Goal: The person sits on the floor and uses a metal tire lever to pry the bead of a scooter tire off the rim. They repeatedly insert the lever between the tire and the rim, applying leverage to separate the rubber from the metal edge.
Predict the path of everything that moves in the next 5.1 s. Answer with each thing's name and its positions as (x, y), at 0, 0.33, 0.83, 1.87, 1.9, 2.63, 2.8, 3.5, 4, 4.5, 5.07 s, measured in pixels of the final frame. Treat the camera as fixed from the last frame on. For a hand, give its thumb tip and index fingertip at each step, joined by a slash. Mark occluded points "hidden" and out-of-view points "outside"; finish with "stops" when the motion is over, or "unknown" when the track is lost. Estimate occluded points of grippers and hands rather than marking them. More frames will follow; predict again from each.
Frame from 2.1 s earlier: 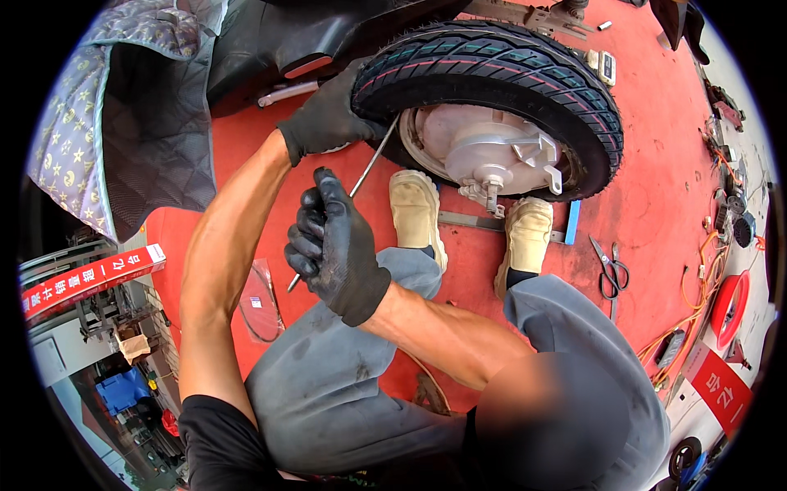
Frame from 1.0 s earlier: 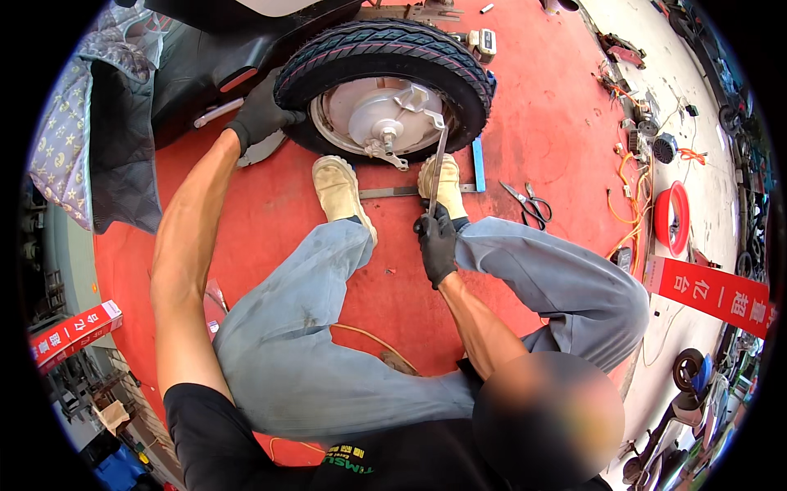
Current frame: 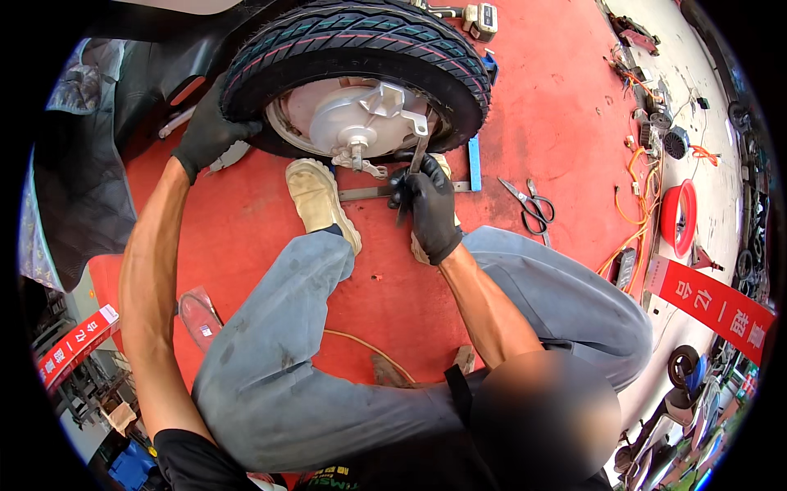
flat metal tire lever: (414, 169) (440, 158) (464, 179) (520, 115) (516, 111) (515, 118) (514, 122) (488, 164) (428, 155) (446, 152) (481, 133)
left hand: (255, 125)/(250, 66) (261, 118)/(256, 65) (262, 125)/(255, 75) (264, 124)/(256, 73) (263, 124)/(255, 73) (262, 107)/(256, 53) (268, 112)/(260, 55) (260, 112)/(243, 46) (265, 114)/(249, 47) (266, 113)/(249, 48) (274, 114)/(249, 47)
right hand: (413, 168)/(404, 157) (426, 158)/(421, 186) (438, 173)/(459, 202) (532, 137)/(549, 156) (533, 133)/(550, 151) (531, 138)/(548, 156) (534, 141)/(544, 156) (507, 187)/(491, 196) (424, 168)/(419, 152) (445, 163)/(435, 172) (486, 131)/(514, 190)

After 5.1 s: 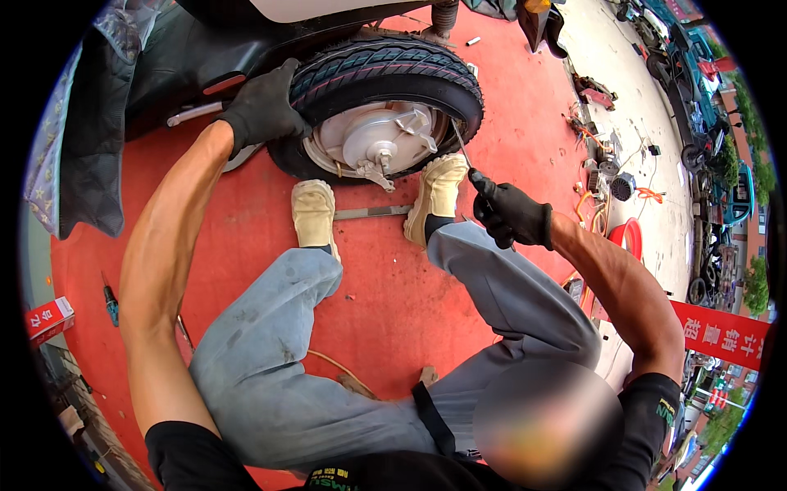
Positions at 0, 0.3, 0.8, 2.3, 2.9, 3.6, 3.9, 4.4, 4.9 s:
flat metal tire lever: (470, 169) (504, 143) (504, 128) (364, 220) (362, 220) (325, 210) (316, 220) (316, 205) (307, 206)
left hand: (303, 127)/(292, 61) (306, 126)/(294, 59) (305, 122)/(294, 53) (316, 82)/(307, 40) (315, 89)/(305, 56) (332, 70)/(313, 25) (277, 111)/(277, 103) (308, 79)/(301, 69) (295, 107)/(301, 79)
right hand: (474, 168)/(491, 214) (514, 142)/(542, 181) (518, 135)/(540, 155) (379, 225)/(374, 252) (375, 225)/(369, 253) (336, 217)/(327, 243) (326, 213)/(313, 238) (326, 194)/(306, 218) (322, 205)/(295, 232)

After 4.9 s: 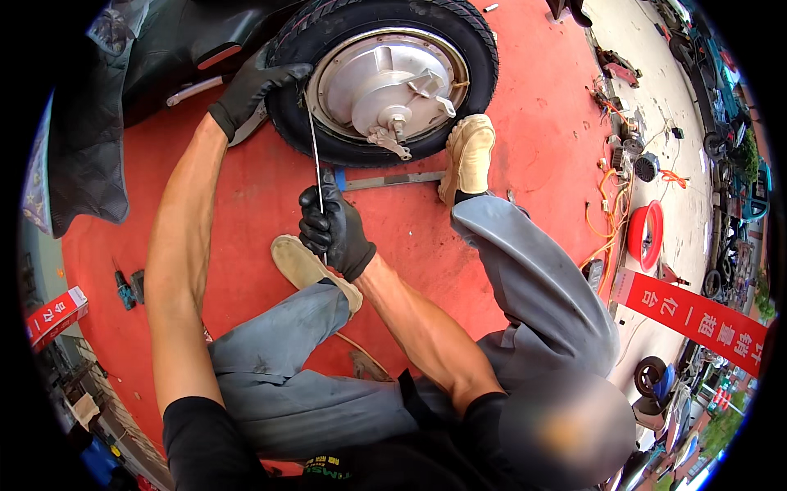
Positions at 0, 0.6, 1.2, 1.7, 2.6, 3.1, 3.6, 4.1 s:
flat metal tire lever: (317, 174) (326, 157) (389, 155) (373, 82) (360, 135) (328, 180) (363, 189) (397, 137)
left hand: (302, 70)/(309, 42) (308, 69)/(317, 36) (314, 77)/(322, 32) (317, 71)/(331, 26) (310, 74)/(309, 35) (321, 74)/(316, 25) (328, 79)/(328, 42) (332, 70)/(321, 27)
right hand: (334, 173)/(305, 202) (331, 165)/(306, 190) (389, 170)/(389, 153) (400, 63)/(384, 66) (362, 157)/(360, 158) (301, 199)/(313, 189) (337, 206)/(336, 205) (432, 155)/(416, 132)

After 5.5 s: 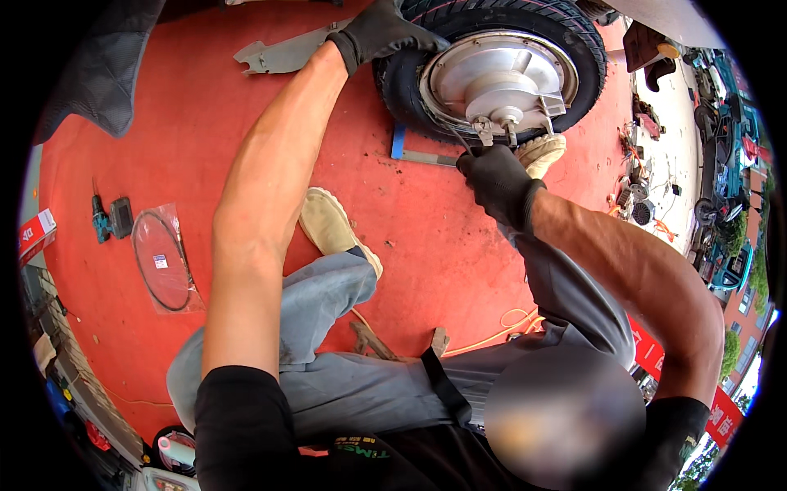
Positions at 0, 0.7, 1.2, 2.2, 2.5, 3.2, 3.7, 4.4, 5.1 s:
flat metal tire lever: (470, 150) (395, 166) (391, 163) (358, 136) (374, 155) (482, 123) (451, 86) (448, 83) (438, 170)
scooter wheel with black tire and silver hub: (492, 71) (486, 71) (480, 64) (485, 62) (482, 62) (483, 67) (474, 74) (481, 78) (484, 73)
left hand: (448, 45)/outside (446, 47)/outside (397, 101)/(388, 61) (404, 61)/(415, 19) (400, 55)/(411, 19) (403, 49)/(412, 18) (410, 50)/(417, 20) stops
right hand: (473, 173)/(473, 169) (367, 182)/(366, 185) (359, 179)/(359, 179) (308, 149)/(302, 140) (340, 185)/(329, 181) (511, 156)/(503, 126) (475, 71)/(462, 55) (471, 58)/(437, 34) (429, 192)/(425, 197)

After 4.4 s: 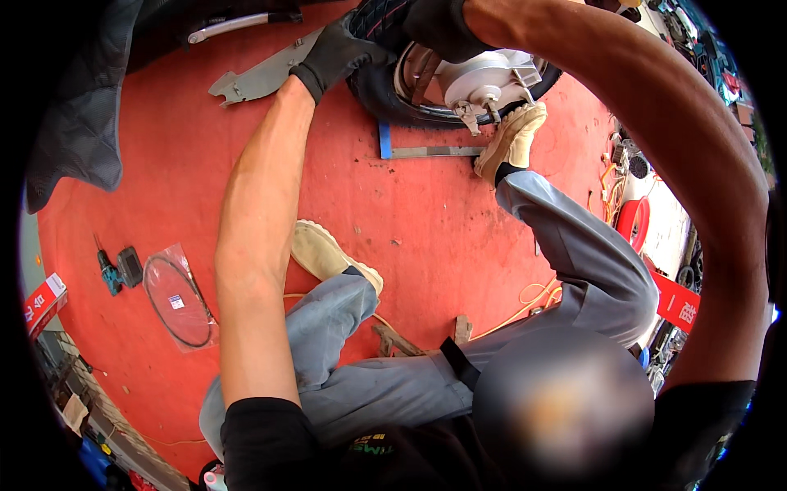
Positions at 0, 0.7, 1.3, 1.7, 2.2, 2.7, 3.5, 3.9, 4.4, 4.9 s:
flat metal tire lever: (427, 74) (425, 160) (375, 164) (362, 158) (350, 154) (395, 155) (491, 124) (492, 113) (595, 125) (589, 263)
scooter wheel with black tire and silver hub: (457, 64) (455, 58) (450, 62) (449, 61) (449, 58) (441, 39) (461, 47) (467, 47) (458, 50) (448, 45)
left hand: (380, 54)/(384, 21) (381, 53)/(381, 20) (376, 59)/(381, 30) (379, 54)/(384, 26) (374, 59)/(379, 22) (373, 59)/(365, 35) (474, 17)/outside (470, 11)/outside (423, 5)/outside (403, 5)/outside
right hand: (444, 46)/(407, 29) (428, 182)/(425, 188) (359, 182)/(357, 194) (338, 170)/(333, 173) (315, 165)/(306, 164) (390, 185)/(385, 190) (522, 143)/(520, 142) (526, 130)/(527, 130) (620, 161)/(616, 159) (598, 299)/(591, 294)

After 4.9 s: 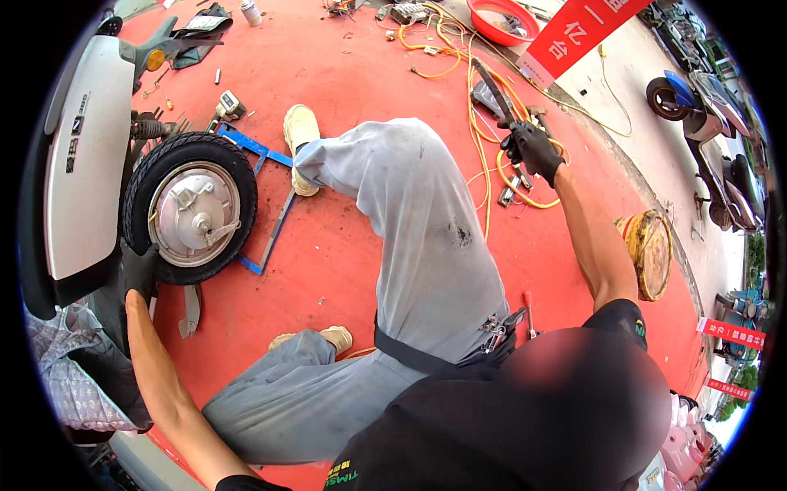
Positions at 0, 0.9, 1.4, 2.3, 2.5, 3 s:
flat metal tire lever: (499, 101) (451, 170) (446, 178) (423, 217) stops
left hand: (155, 246)/(123, 234) (177, 327)/(157, 308) (163, 372)/(141, 368) (311, 474)/(298, 472) outside (130, 240)/(146, 252)
right hand: (512, 125)/(503, 131) (457, 186)/(461, 176) (455, 161)/(456, 153) (196, 237)/(199, 237) (247, 258)/(247, 249) (259, 253)/(254, 236)

